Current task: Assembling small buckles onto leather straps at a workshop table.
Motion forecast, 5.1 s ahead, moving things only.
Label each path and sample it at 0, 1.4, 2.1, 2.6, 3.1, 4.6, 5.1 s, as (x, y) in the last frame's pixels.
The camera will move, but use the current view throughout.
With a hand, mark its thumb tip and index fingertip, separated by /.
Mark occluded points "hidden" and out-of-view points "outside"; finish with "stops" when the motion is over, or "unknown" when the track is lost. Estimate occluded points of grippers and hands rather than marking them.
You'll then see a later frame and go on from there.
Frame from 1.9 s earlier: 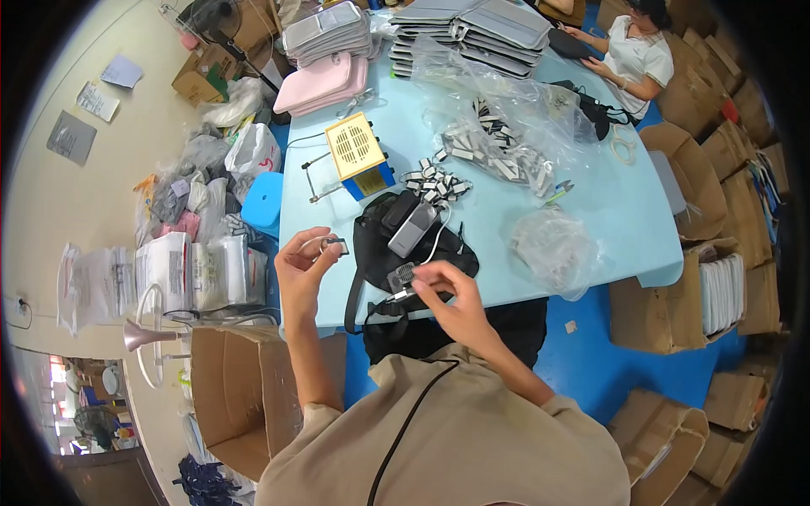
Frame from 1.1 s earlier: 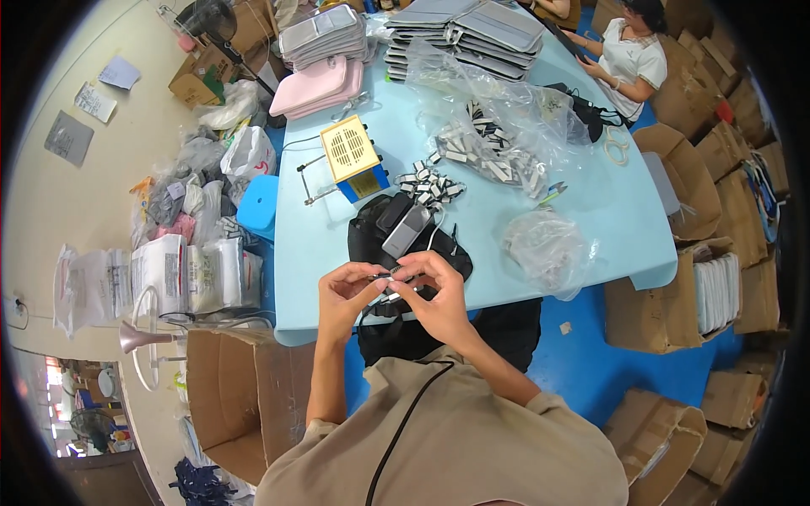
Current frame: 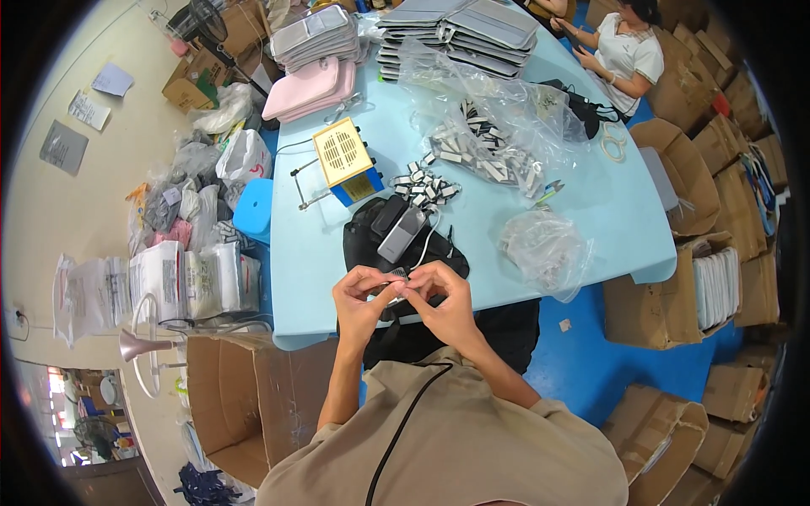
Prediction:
short grey leather strap with black edges: hidden hidden (477, 142) (473, 295) (477, 297) (467, 303) (468, 309)
small metal ring buckle: hidden hidden hidden (545, 287) (489, 283) (475, 299) (469, 304)
left hand: (397, 285)/(384, 281) (484, 145)/(484, 140) (486, 145)/(480, 136) (473, 293)/(476, 290) (476, 300)/(480, 293) (456, 295)/(471, 289) (467, 312)/(472, 295)
right hand: (403, 289)/(412, 280) (531, 255)/(534, 242) (537, 253)/(541, 245) (552, 289)/(551, 286) (498, 283)/(496, 275) (478, 306)/(477, 296) (470, 311)/(471, 301)

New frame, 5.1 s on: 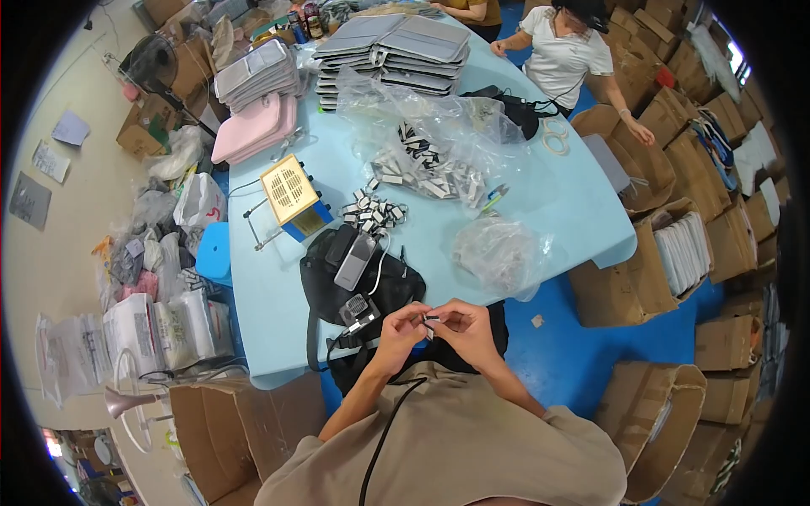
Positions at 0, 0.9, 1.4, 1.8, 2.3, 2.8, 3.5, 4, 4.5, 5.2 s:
short grey leather strap with black edges: (428, 324) (425, 319) (421, 319) (419, 324) (418, 319) (419, 317) (238, 239) (246, 228) stops
left hand: (428, 327)/(430, 310) (427, 328)/(426, 313) (424, 327)/(424, 317) (418, 329)/(419, 318) (420, 328)/(421, 316) (421, 325)/(423, 312) (240, 242)/(238, 236) (246, 227)/(246, 227) stops
right hand: (430, 326)/(429, 316) (435, 326)/(432, 314) (430, 329)/(429, 321) (429, 329)/(427, 322) (431, 322)/(426, 315) (432, 321)/(428, 314) (433, 317)/(432, 312) (424, 311)/(425, 307) stops

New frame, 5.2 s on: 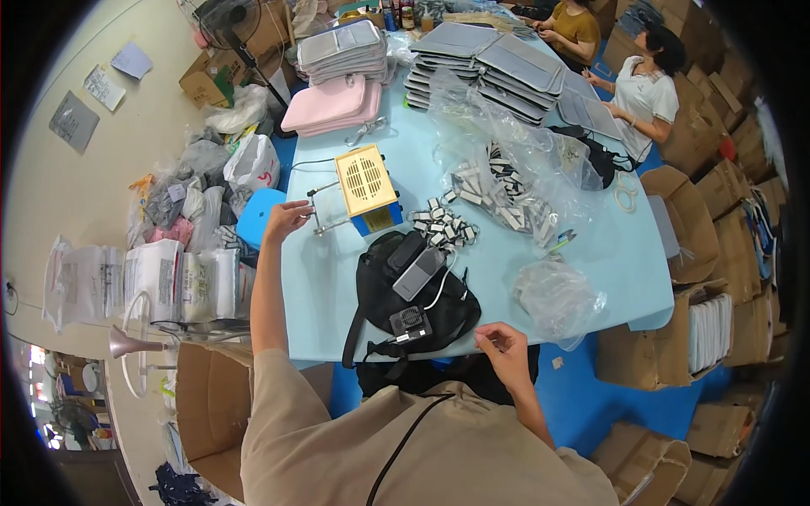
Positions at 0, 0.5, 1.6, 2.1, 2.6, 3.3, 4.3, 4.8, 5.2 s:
short grey leather strap with black edges: (308, 209) (309, 209) (309, 210) (288, 220) (298, 267) (352, 292) (393, 309) (392, 304) (399, 305)
small metal ring buckle: hidden hidden hidden (297, 222) (310, 271) (364, 297) (376, 304) (382, 307) (387, 304)
left hand: (309, 209)/(309, 203) (311, 210)/(310, 204) (312, 210)/(308, 204) (291, 223)/(284, 216) (304, 272)/(295, 258) (356, 299)/(343, 283) (388, 312)/(376, 308) (393, 310)/(380, 293) (394, 311)/(389, 292)

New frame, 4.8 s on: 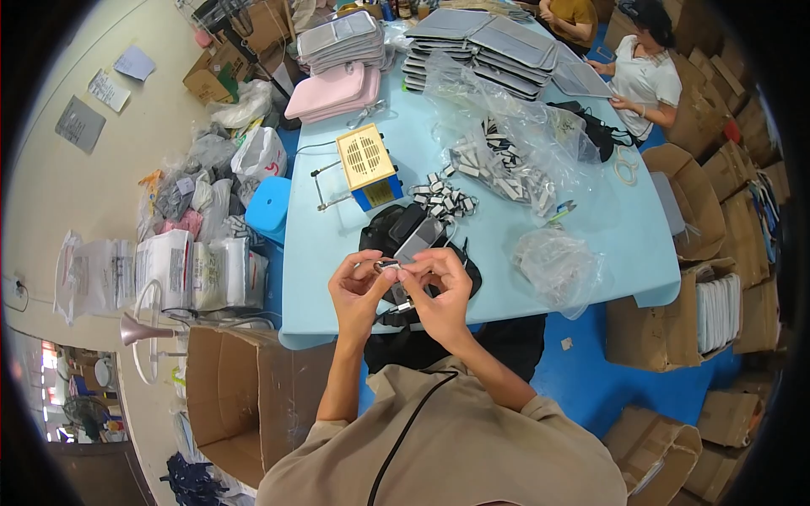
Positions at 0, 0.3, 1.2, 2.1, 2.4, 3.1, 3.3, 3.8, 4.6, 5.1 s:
short grey leather strap with black edges: (389, 264) (396, 267) (313, 194) (315, 196) (312, 192) (313, 194) (314, 195) (313, 198) (327, 221) hidden
left hand: (390, 271)/(377, 255) (391, 273)/(386, 255) (311, 195)/(310, 191) (311, 197)/(310, 193) (311, 194)/(309, 191) (311, 196)/(309, 192) (311, 197)/(309, 194) (309, 202)/(307, 197) (328, 221)/(325, 211) (419, 196)/(411, 178)
right hand: (402, 273)/(414, 258) (407, 275)/(415, 268) (465, 323)/(470, 318) (464, 314)/(466, 312) (463, 315)/(466, 313) (464, 314)/(465, 314) (464, 313)/(465, 313) (463, 314)/(464, 314) (464, 317)/(467, 317) (522, 310)/(520, 317)

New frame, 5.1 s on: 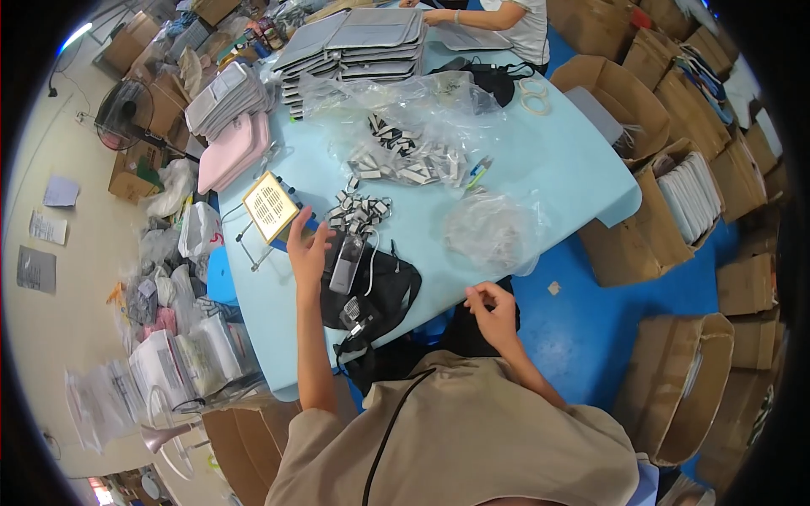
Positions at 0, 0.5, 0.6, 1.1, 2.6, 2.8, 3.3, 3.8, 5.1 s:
short grey leather strap with black edges: hidden hidden hidden hidden (447, 342) (436, 340) (426, 346) (418, 338) (413, 337)
small metal ring buckle: hidden hidden hidden hidden (490, 285) (461, 319) (437, 337) (418, 334) (418, 333)
left hand: (324, 224)/(313, 209) (383, 162)/(386, 157) (390, 141)/(389, 138) (411, 140)/(398, 141) (442, 348)/(443, 338) (430, 345)/(429, 339) (423, 352)/(419, 346) (398, 339)/(412, 334) (418, 343)/(413, 330)
right hand: (469, 289)/(471, 295) (480, 240)/(478, 228) (472, 241)/(471, 232) (469, 236)/(470, 235) (494, 285)/(497, 279) (465, 327)/(466, 318) (437, 348)/(441, 331) (424, 343)/(418, 330) (426, 335)/(422, 328)

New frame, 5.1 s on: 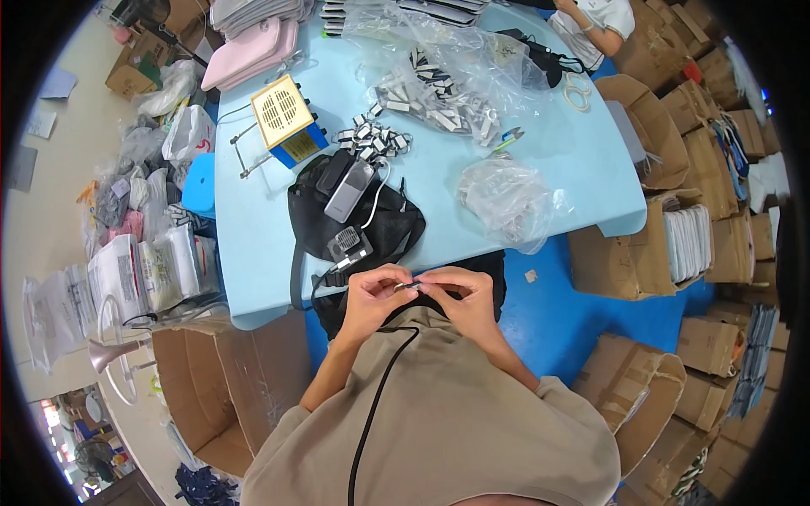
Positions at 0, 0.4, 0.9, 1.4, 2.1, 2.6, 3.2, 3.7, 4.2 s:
short grey leather strap with black edges: (410, 286) (415, 277) (412, 275) (414, 271) (228, 163) (238, 158) stops
left hand: (413, 293)/(411, 279) (414, 285)/(414, 274) (412, 285)/(409, 266) (412, 279)/(412, 265) (228, 161)/(226, 162) (237, 159)/(237, 159) stops

